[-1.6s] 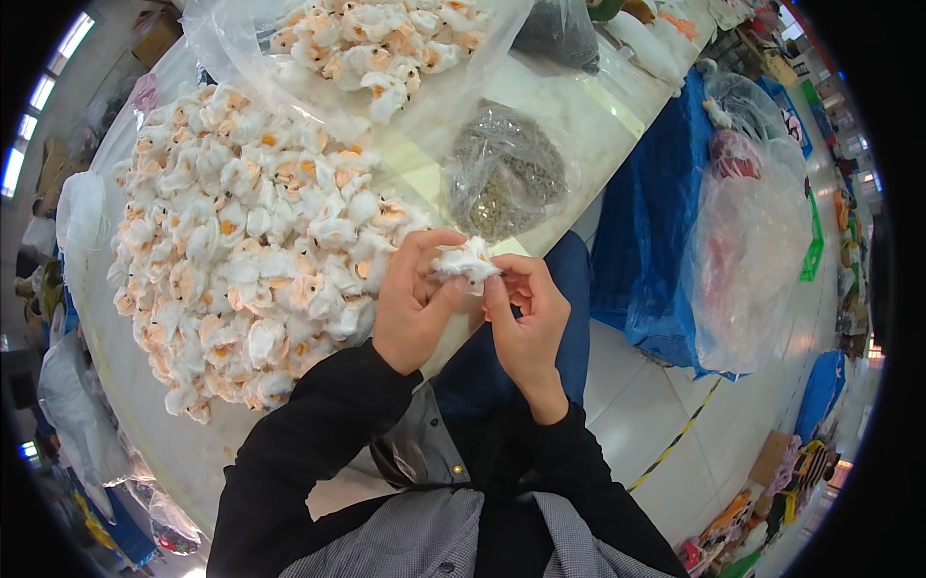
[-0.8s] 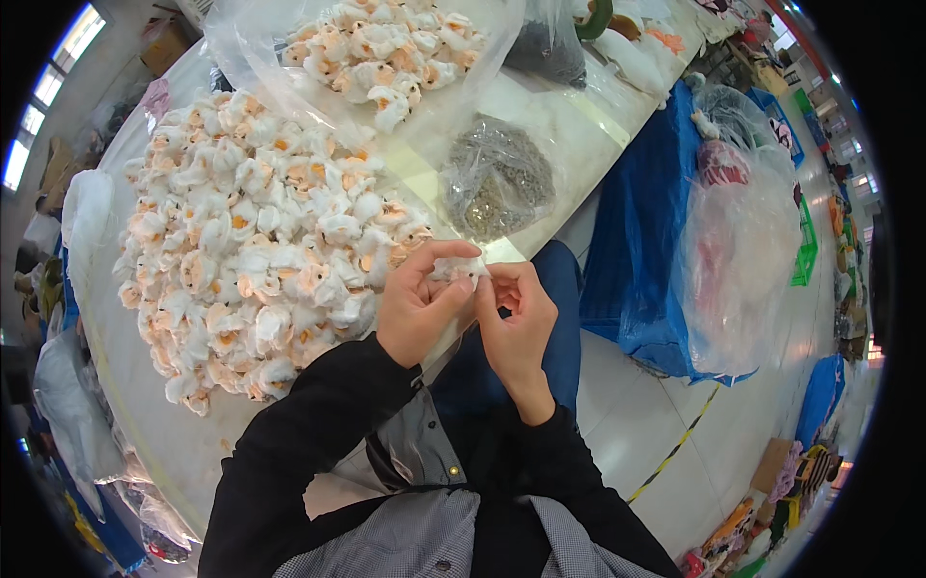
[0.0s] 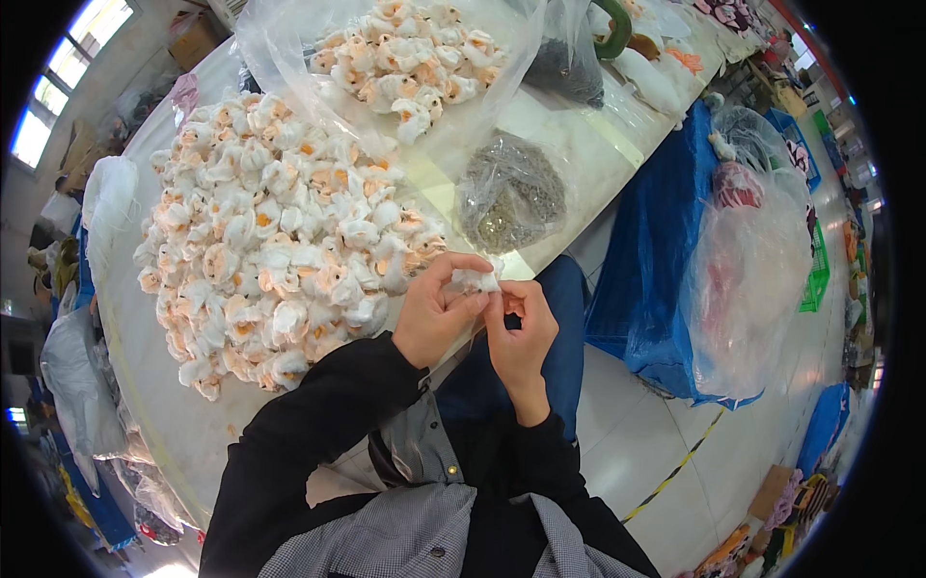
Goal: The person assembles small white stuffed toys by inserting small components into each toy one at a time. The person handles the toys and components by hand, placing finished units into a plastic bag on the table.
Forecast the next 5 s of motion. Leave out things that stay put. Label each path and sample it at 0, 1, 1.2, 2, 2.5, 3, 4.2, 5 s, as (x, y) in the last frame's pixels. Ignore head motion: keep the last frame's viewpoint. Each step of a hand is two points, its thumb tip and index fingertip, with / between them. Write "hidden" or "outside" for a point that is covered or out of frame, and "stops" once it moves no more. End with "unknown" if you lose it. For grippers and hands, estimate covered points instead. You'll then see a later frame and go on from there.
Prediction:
small white and peach plush toy: (473, 282) (483, 270) (480, 272) (480, 271) (473, 264) (466, 272) (460, 308) (461, 306)
left hand: (482, 301)/(481, 268) (480, 295)/(490, 284) (481, 295)/(490, 287) (483, 293)/(492, 285) (477, 293)/(488, 273) (480, 305)/(490, 269) (467, 317)/(472, 299) (469, 316)/(471, 300)
right hand: (495, 291)/(502, 287) (493, 288)/(500, 283) (490, 287)/(496, 282) (490, 288)/(496, 282) (493, 291)/(495, 289) (489, 298)/(492, 297) (477, 296)/(482, 294) (485, 295)/(484, 279)

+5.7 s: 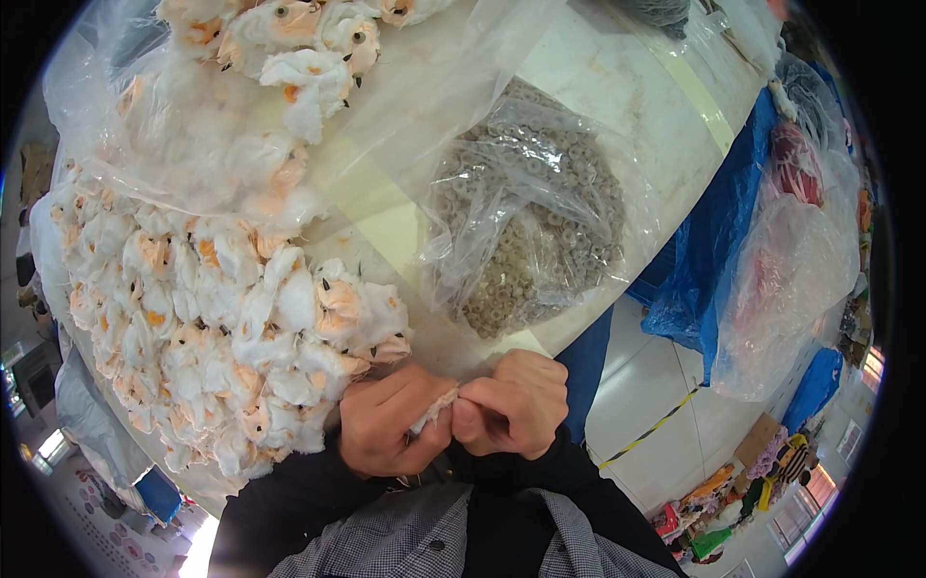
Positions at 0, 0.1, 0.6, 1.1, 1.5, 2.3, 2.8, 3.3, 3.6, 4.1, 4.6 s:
small white and peach plush toy: (435, 409) (435, 410) (425, 390) (420, 367) (427, 365) (438, 375) (451, 376) (441, 367) hidden hidden hidden
small white and peach plush toy: hidden hidden hidden hidden hidden hidden hidden hidden hidden (279, 254) (497, 361)
left hand: (447, 407)/(453, 390) (447, 408)/(453, 391) (442, 386)/(442, 381) (434, 370)/(434, 368) (439, 375)/(442, 361) (456, 378)/(450, 365) (472, 381)/(463, 371) (447, 386)/(456, 356) (471, 368)/(477, 351) (481, 375)/(482, 363) (453, 373)/(453, 323)
right hand: (445, 394)/(464, 388) (446, 395)/(464, 390) (463, 374)/(470, 364) (505, 267)/(513, 263) (472, 375)/(461, 361) (474, 384)/(481, 376) (477, 380)/(485, 369) (476, 361)/(489, 345) (150, 122)/(119, 88) (340, 292)/(317, 276) (526, 370)/(513, 363)

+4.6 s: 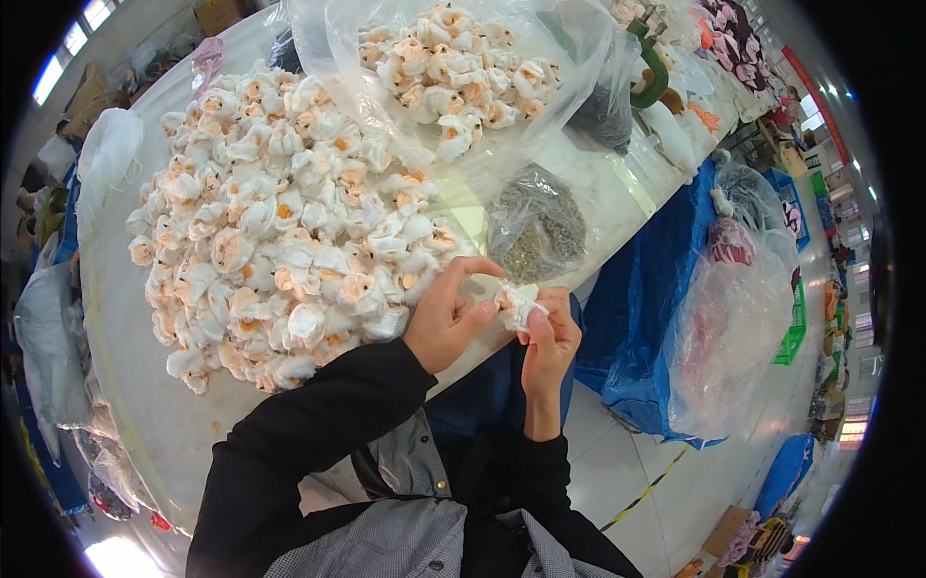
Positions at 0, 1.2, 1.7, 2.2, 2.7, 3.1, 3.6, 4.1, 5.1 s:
small white and peach plush toy: (515, 306) (501, 315) (506, 319) (494, 299) (479, 321) (472, 311) (474, 308) (474, 307) (475, 316)
left hand: (490, 306)/(493, 276) (491, 310)/(503, 289) (501, 320)/(510, 317) (496, 319)/(506, 296) (493, 328)/(491, 314) (482, 313)/(480, 303) (483, 311)/(480, 300) (485, 309)/(481, 300) (485, 315)/(486, 305)
right hand: (535, 308)/(524, 312) (519, 299)/(516, 299) (518, 295)/(517, 297) (504, 312)/(511, 306) (499, 315)/(503, 315) (518, 261)/(524, 251) (517, 266)/(520, 260) (513, 290)/(516, 278) (498, 312)/(505, 309)

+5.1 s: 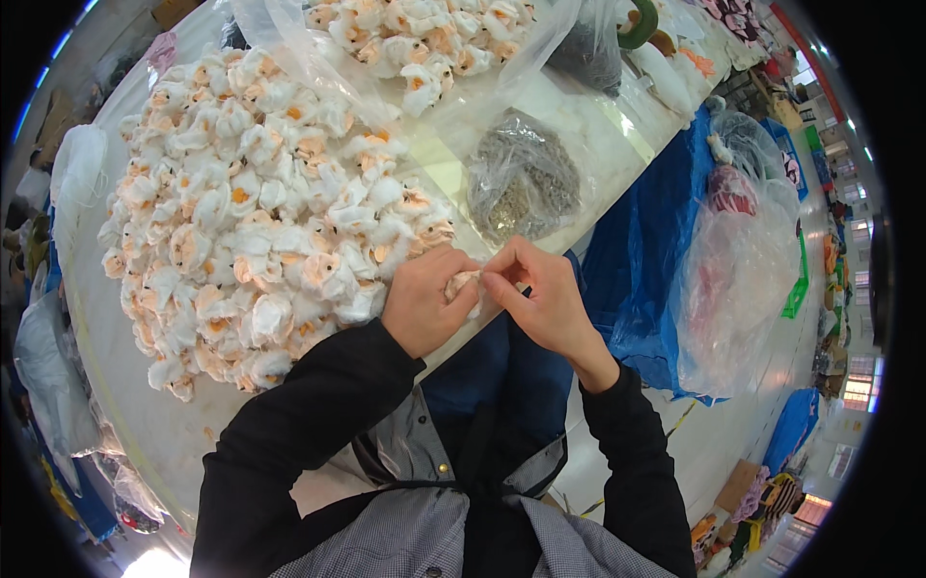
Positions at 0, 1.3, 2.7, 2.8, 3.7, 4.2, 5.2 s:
small white and peach plush toy: (462, 286) (482, 283) (478, 262) (482, 285) (463, 290) (455, 273) (460, 270)
left hand: (473, 284)/(473, 273) (489, 291)/(490, 261) (475, 281)/(472, 237) (493, 299)/(501, 269) (481, 292)/(471, 283) (467, 275)/(460, 264) (470, 277)/(466, 261)
right hand: (487, 279)/(495, 275) (509, 284)/(510, 280) (496, 286)/(502, 279) (500, 289)/(507, 282) (488, 279)/(489, 280) (516, 212)/(522, 204) (492, 264)/(491, 268)

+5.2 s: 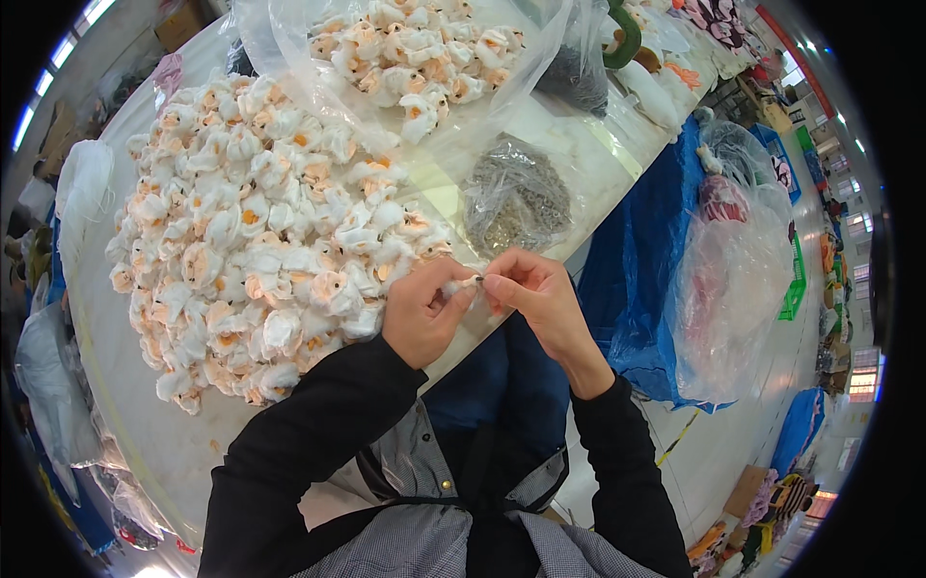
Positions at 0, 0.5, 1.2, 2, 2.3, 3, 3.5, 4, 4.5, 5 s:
small white and peach plush toy: (459, 288) (465, 290) (468, 294) (457, 298) (453, 297) (450, 302) (457, 307) (468, 308) (451, 291) hidden
left hand: (468, 293)/(465, 279) (473, 296)/(474, 283) (475, 302)/(477, 286) (464, 304)/(462, 293) (462, 299)/(458, 294) (463, 304)/(456, 297) (468, 306)/(467, 296) (479, 311)/(474, 296) (470, 290)/(464, 261) (209, 203)/(174, 156)
right hand: (489, 280)/(488, 285) (496, 283)/(494, 292) (492, 293)/(495, 298) (478, 302)/(488, 294) (473, 302)/(481, 295) (474, 307)/(481, 299) (475, 314)/(480, 301) (488, 307)/(492, 299) (476, 284)/(481, 280) (344, 141)/(342, 125)

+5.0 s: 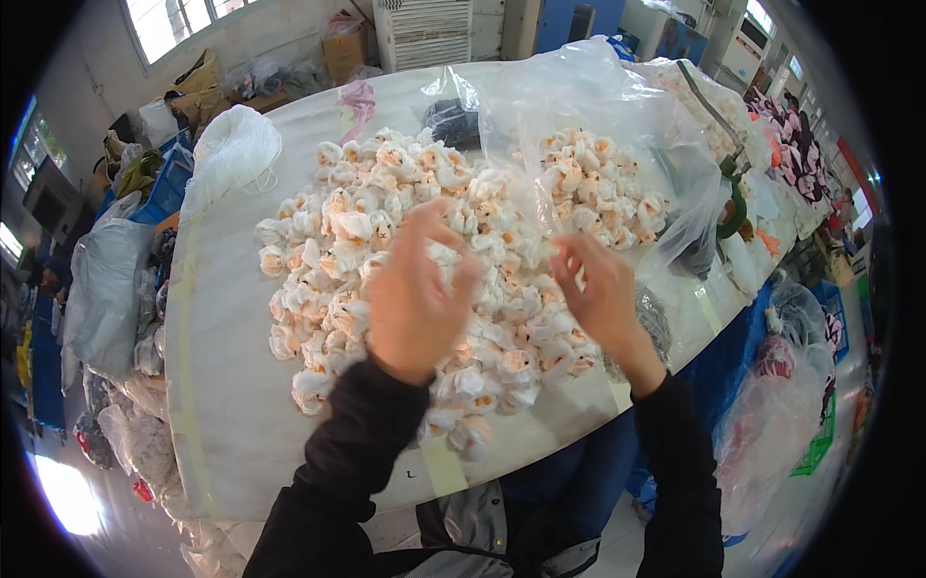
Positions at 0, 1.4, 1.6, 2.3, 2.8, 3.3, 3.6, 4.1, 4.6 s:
small white and peach plush toy: hidden (544, 414) (606, 411) (613, 408) (610, 396) (608, 395) (606, 383) (602, 394) (591, 406)
left hand: (469, 264)/(443, 208) (518, 356)/(535, 320) (593, 425)/(620, 404) (612, 418)/(620, 397) (600, 406)/(613, 379) (607, 409)/(617, 394) (597, 402)/(616, 381) (606, 411)/(612, 394) (603, 411)/(599, 402)
right hand: (557, 259)/(559, 246) (546, 436)/(556, 417) (599, 417)/(596, 406) (620, 393)/(613, 396) (620, 389)/(618, 391) (610, 389)/(611, 390) (609, 405)/(621, 399) (616, 405)/(616, 405) (606, 405)/(608, 407)

